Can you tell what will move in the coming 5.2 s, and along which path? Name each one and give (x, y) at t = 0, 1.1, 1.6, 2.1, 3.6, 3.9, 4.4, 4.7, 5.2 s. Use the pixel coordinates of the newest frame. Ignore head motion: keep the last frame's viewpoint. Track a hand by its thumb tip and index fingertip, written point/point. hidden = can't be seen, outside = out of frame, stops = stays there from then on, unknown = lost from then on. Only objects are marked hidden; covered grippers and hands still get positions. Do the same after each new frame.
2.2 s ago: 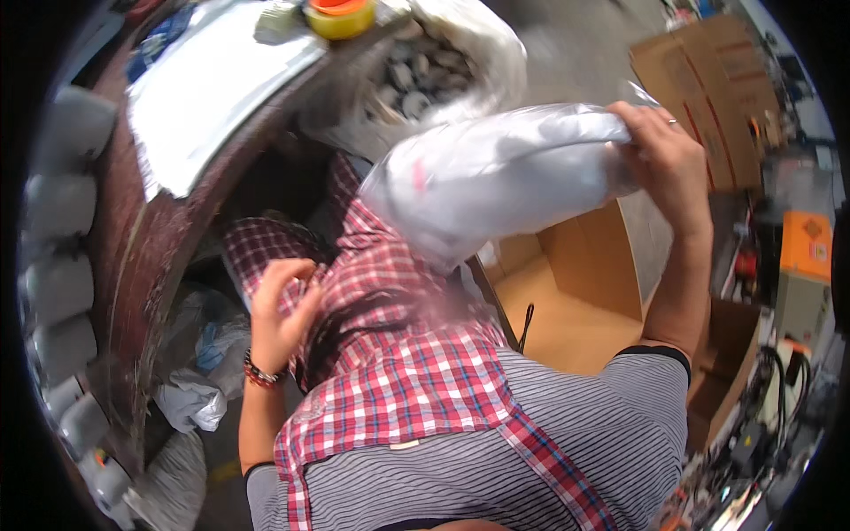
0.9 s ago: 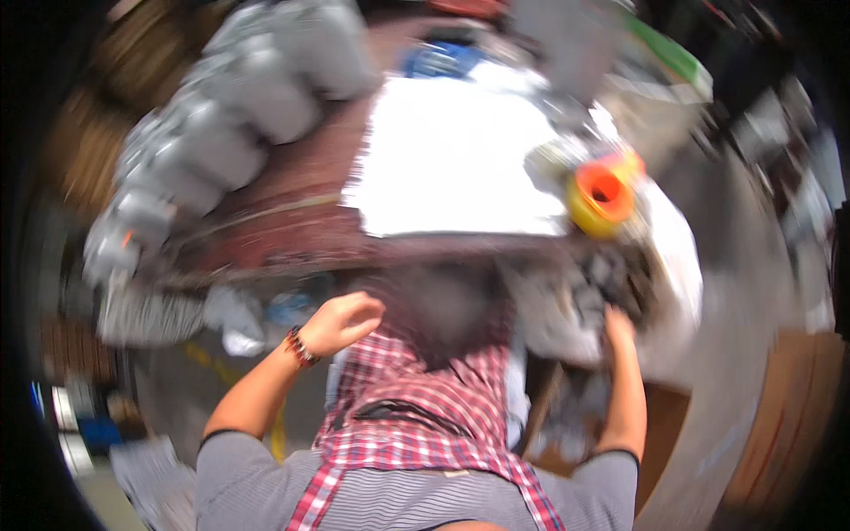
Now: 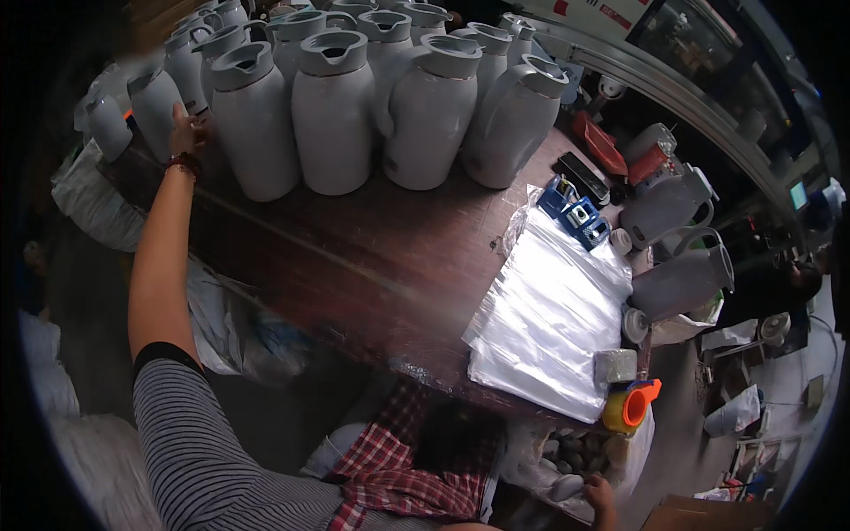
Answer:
grey thermos jug: hidden (416, 424) (441, 448) (448, 447) (437, 443) (421, 441) (431, 437) stops
round grey jug lid: (567, 487) (555, 460) (532, 479) (535, 475) (511, 411) (483, 388) (493, 375) stops
clear plastic bag: hidden hidden hidden hidden hidden (545, 322) (545, 308) (543, 328) (507, 370)
left hand: (177, 103)/(196, 115) (411, 501)/(412, 480) outside/(465, 523) outside/(473, 517) (449, 429)/(450, 455) (454, 415)/(453, 437) (508, 311)/(499, 312) (496, 319)/(492, 321) (424, 395)/(425, 393)
right hand: (584, 489)/(582, 484) (553, 482)/(572, 451) (508, 511)/(538, 472) (529, 505)/(558, 461) (571, 386)/(571, 377) (532, 347)/(541, 345) (513, 318)/(505, 313) (557, 325)/(541, 328) (509, 420)/(502, 421)

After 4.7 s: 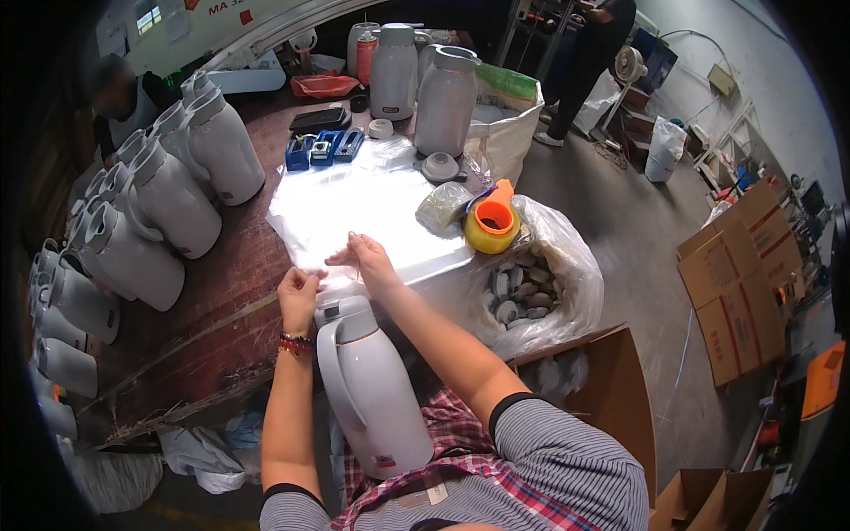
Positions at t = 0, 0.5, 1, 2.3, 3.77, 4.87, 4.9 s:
grey thermos jug: (373, 392) (373, 392) (388, 386) (575, 422) hidden hidden hidden
round grey jug lid: (343, 307) (343, 307) (363, 314) hidden hidden hidden hidden
round grey jug lid: hidden hidden hidden hidden (528, 294) (473, 323) (471, 333)
clear plastic bag: (348, 246) (349, 297) (387, 386) (580, 419) hidden hidden hidden
left hand: (314, 273)/(313, 278) (319, 369)/(320, 367) (431, 483)/(442, 477) (392, 384)/(420, 383) (66, 244)/(85, 240) (357, 440)/(343, 438) (375, 436)/(360, 434)
right hand: (352, 233)/(344, 247) (391, 328)/(395, 333) (411, 371)/(376, 364) (558, 409)/(557, 413) (526, 288)/(533, 281) (475, 343)/(469, 305) (467, 347)/(458, 293)

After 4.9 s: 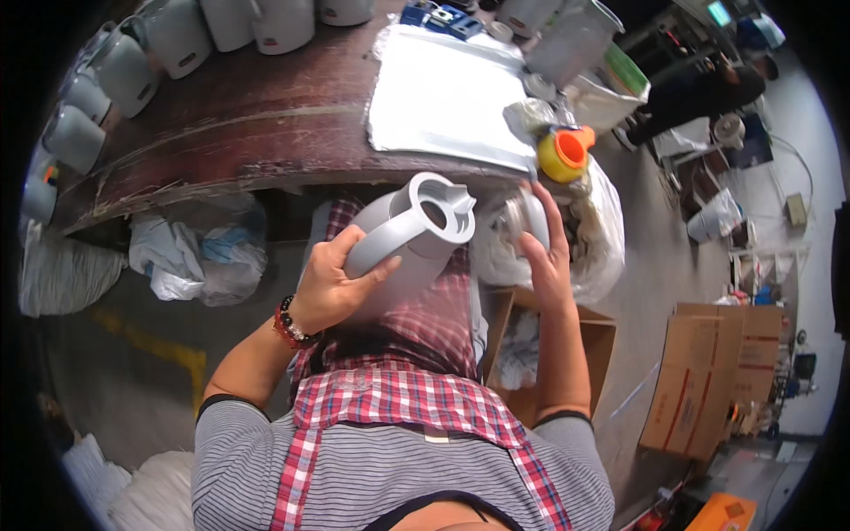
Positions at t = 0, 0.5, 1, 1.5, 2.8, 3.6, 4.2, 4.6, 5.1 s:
grey thermos jug: (405, 244) (393, 250) (393, 250) (399, 276) (406, 288) (402, 283) (401, 255) (380, 246) (433, 249)
round grey jug lid: (526, 223) (471, 229) (464, 228) (465, 268) (482, 299) (474, 280) (471, 196) (400, 125) (459, 125)
clear plastic bag: hidden hidden hidden hidden hidden hidden hidden (453, 102) (431, 80)
left hand: (395, 266)/(377, 259) (431, 287)/(413, 274) (432, 289)/(419, 272) (399, 283)/(402, 267) (415, 292)/(415, 278) (401, 281)/(402, 271) (424, 223)/(427, 221) (364, 164)/(378, 193) (427, 106)/(426, 111)
right hand: (519, 232)/(531, 184) (458, 258)/(466, 195) (467, 243)/(465, 195) (471, 309)/(451, 285) (502, 329)/(479, 251) (529, 319)/(475, 315) (475, 199)/(469, 173) (454, 128)/(461, 127) (428, 97)/(416, 101)

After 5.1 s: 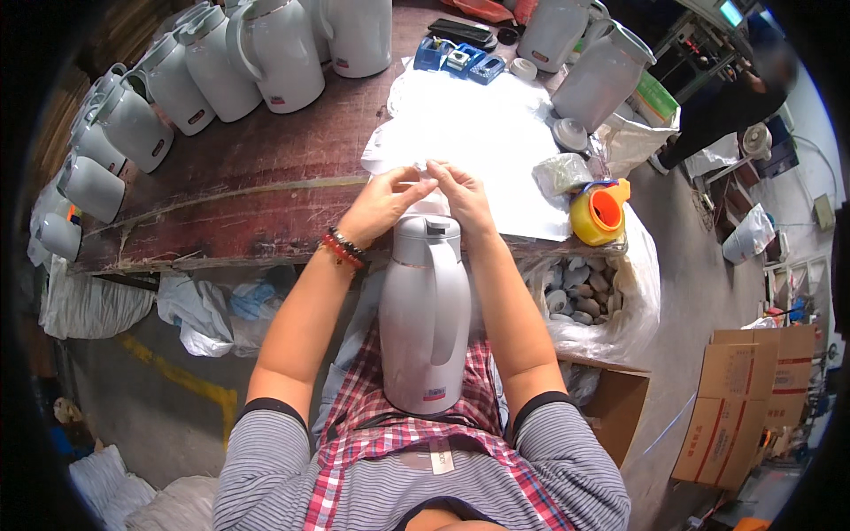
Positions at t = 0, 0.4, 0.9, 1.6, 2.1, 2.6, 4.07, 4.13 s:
grey thermos jug: (425, 319) (425, 319) (425, 319) (425, 319) (425, 319) (456, 326) (494, 432) (495, 435)
clear plastic bag: (436, 146) (449, 159) (452, 235) (468, 274) (473, 274) (458, 314) (493, 432) (494, 434)
left hand: (432, 180)/(433, 180) (435, 181)/(433, 182) (391, 296)/(392, 293) (408, 287)/(413, 278) (413, 284)/(416, 278) (430, 361)/(445, 324) (407, 343)/(412, 339) (401, 337)/(406, 333)
right hand: (435, 164)/(423, 169) (478, 162)/(463, 166) (499, 261)/(490, 274) (500, 301)/(500, 283) (505, 309)/(508, 296) (471, 379)/(472, 374) (478, 431)/(480, 423) (475, 429)/(476, 421)

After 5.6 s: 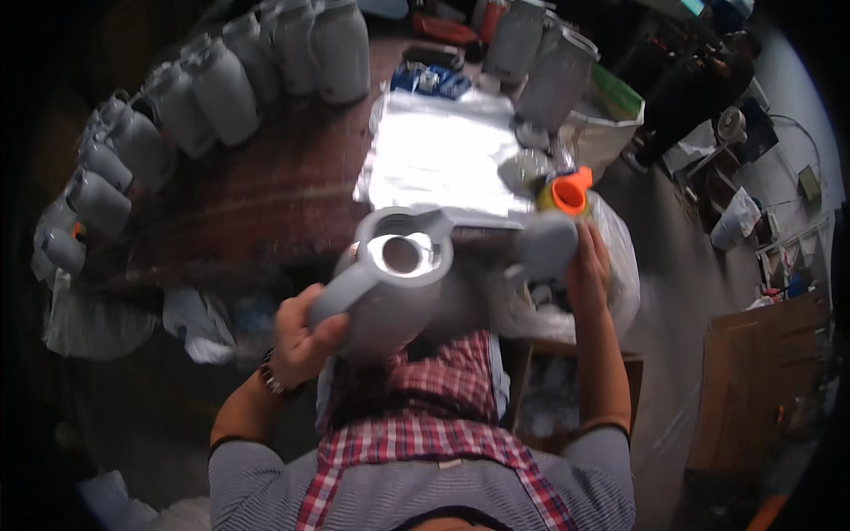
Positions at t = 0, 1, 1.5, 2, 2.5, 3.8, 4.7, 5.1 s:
grey thermos jug: (392, 285) (403, 325) (406, 329) (411, 332) (415, 331) (381, 296) (400, 315) (400, 315)
round grey jug lid: (546, 246) (484, 305) (491, 314) (495, 324) (489, 337) (393, 208) (415, 225) (415, 225)
clear plastic bag: hidden hidden hidden hidden hidden (437, 164) (421, 163) (417, 226)
left hand: (332, 320)/(335, 314) (442, 378)/(421, 364) (448, 386)/(426, 372) (440, 389)/(428, 368) (428, 383)/(415, 366) (341, 225)/(358, 255) (409, 183)/(404, 190) (370, 252)/(364, 246)
right hand: (583, 229)/(568, 219) (475, 345)/(481, 267) (491, 355)/(466, 284) (490, 364)/(485, 288) (514, 323)/(452, 303) (434, 196)/(444, 193) (437, 166)/(426, 172) (448, 243)/(450, 258)

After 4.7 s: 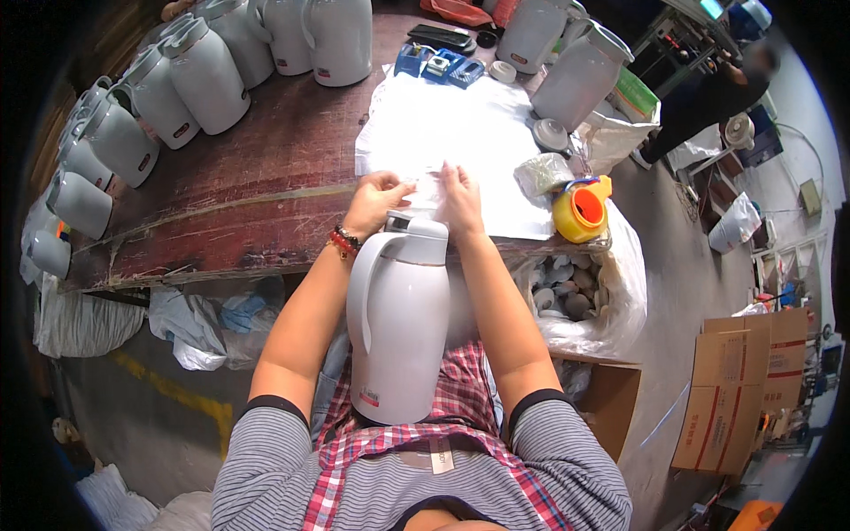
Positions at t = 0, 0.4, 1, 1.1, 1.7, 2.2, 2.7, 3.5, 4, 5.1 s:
grey thermos jug: (400, 325) (400, 325) (425, 331) (429, 334) (575, 417) (510, 451) hidden hidden hidden hidden
grey thermos jug: (340, 40) (340, 40) (340, 40) (340, 40) (340, 40) (340, 40) (340, 40) (293, 58) (389, 325) (406, 350)
round grey jug lid: hidden hidden hidden hidden hidden hidden hidden (565, 295) (554, 286) (490, 349)
clear plastic bag: (425, 159) (420, 233) (424, 342) (429, 346) (577, 416) (515, 451) hidden hidden hidden hidden
left hand: (412, 183)/(405, 191) (366, 262)/(359, 255) (419, 458)/(424, 454) (418, 467)/(425, 462) (423, 359)/(426, 354) (363, 350)/(361, 347) (309, 128)/(290, 112) (271, 60)/(265, 76) (381, 394)/(370, 394) (449, 420)/(441, 400)
right hand: (443, 163)/(430, 169) (455, 254)/(456, 269) (464, 297)/(448, 276) (470, 297)/(450, 283) (617, 459)/(621, 450) (497, 441)/(500, 436) (570, 295)/(578, 284) (558, 300)/(569, 287) (573, 271)/(560, 247) (497, 386)/(478, 314)

